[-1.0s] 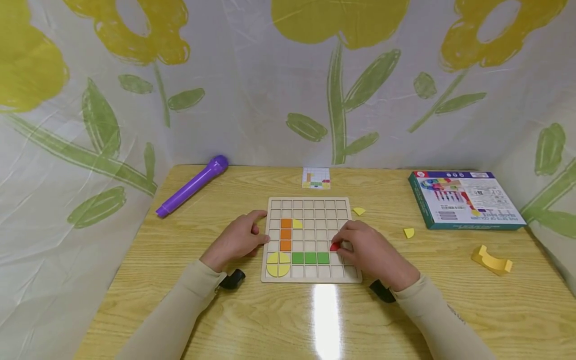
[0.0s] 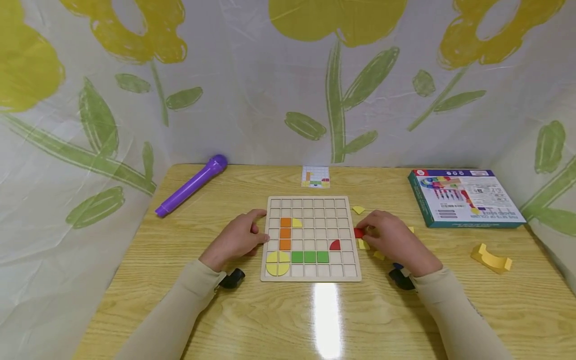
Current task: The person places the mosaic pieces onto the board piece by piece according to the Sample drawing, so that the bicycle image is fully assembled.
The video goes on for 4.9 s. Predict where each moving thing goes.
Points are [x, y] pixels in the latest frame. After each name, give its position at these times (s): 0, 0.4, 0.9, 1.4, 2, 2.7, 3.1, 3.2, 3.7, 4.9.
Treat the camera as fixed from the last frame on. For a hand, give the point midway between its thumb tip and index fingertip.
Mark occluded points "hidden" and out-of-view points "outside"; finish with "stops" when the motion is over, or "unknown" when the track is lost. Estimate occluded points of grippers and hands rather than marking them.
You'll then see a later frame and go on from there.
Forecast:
red square piece: [358, 233] [358, 233] [352, 237] [346, 244] stops
yellow quarter-circle piece: [379, 255] [379, 255] [379, 255] [379, 255] [379, 255] [379, 255] [379, 255] [379, 255] [379, 255] [360, 250]
right hand: [353, 233] [351, 232] [344, 237] [338, 244] [338, 244] [338, 242] [362, 237] [371, 238] [374, 251] [352, 250]

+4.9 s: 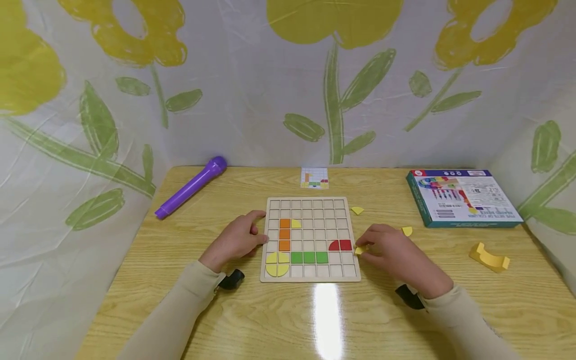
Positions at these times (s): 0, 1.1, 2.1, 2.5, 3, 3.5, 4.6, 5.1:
yellow quarter-circle piece: [359, 250] [335, 258] stops
right hand: [351, 250] [327, 258] [331, 255] [362, 242] [401, 236] [398, 233] [346, 209] [352, 217]

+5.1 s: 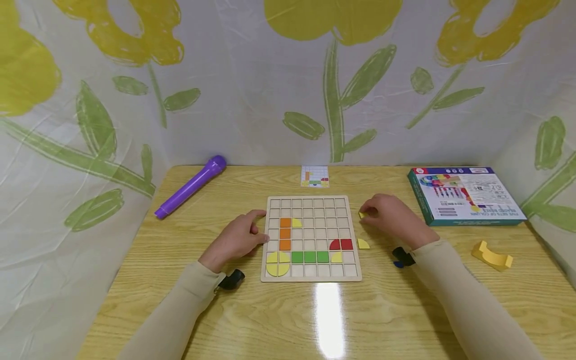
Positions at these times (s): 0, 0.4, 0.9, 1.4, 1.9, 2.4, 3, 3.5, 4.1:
yellow quarter-circle piece: [362, 214] [359, 237] [347, 254] stops
right hand: [353, 216] [351, 239] [338, 255] [337, 255] [340, 254] [371, 245] [399, 243] [395, 243] [392, 247]

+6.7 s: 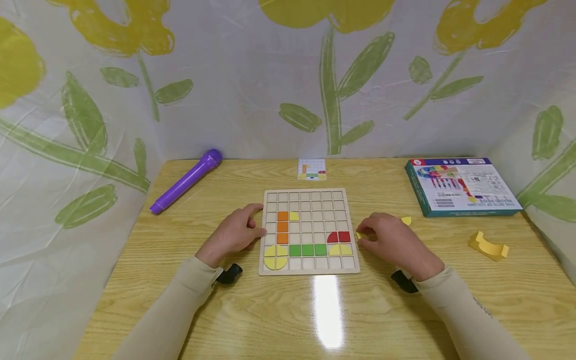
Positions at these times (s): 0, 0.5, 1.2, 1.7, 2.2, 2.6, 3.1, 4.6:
yellow quarter-circle piece: [359, 235] [374, 236] [368, 234] [361, 231] [363, 233] [349, 248] [336, 260] [336, 260]
right hand: [351, 237] [369, 237] [362, 239] [352, 233] [353, 234] [343, 249] [330, 262] [364, 239]

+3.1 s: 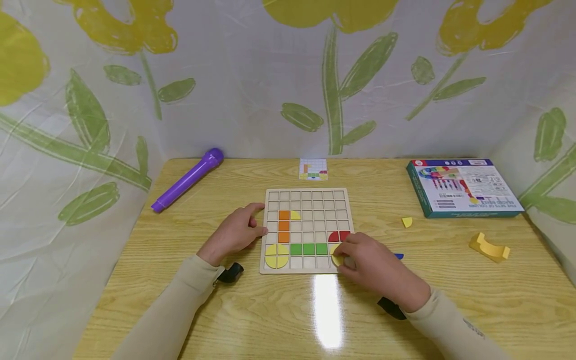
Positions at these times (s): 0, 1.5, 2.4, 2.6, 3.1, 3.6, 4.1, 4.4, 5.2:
yellow quarter-circle piece: [407, 221] [407, 221] [405, 222] [404, 223] [377, 237] [354, 256] [349, 260] stops
right hand: [331, 261] [365, 239] [394, 226] [391, 227] [369, 237] [344, 258] [339, 262] [341, 261] [344, 259]

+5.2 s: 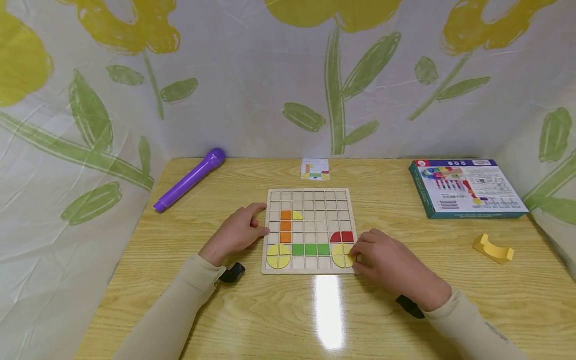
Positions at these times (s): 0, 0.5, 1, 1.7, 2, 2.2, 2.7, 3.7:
blue semicircle piece: [400, 258] [400, 258] [400, 258] [399, 258] [389, 255] [371, 252] [324, 256] [311, 259]
right hand: [346, 260] [377, 259] [393, 258] [389, 258] [379, 255] [362, 253] [319, 257] [306, 258]

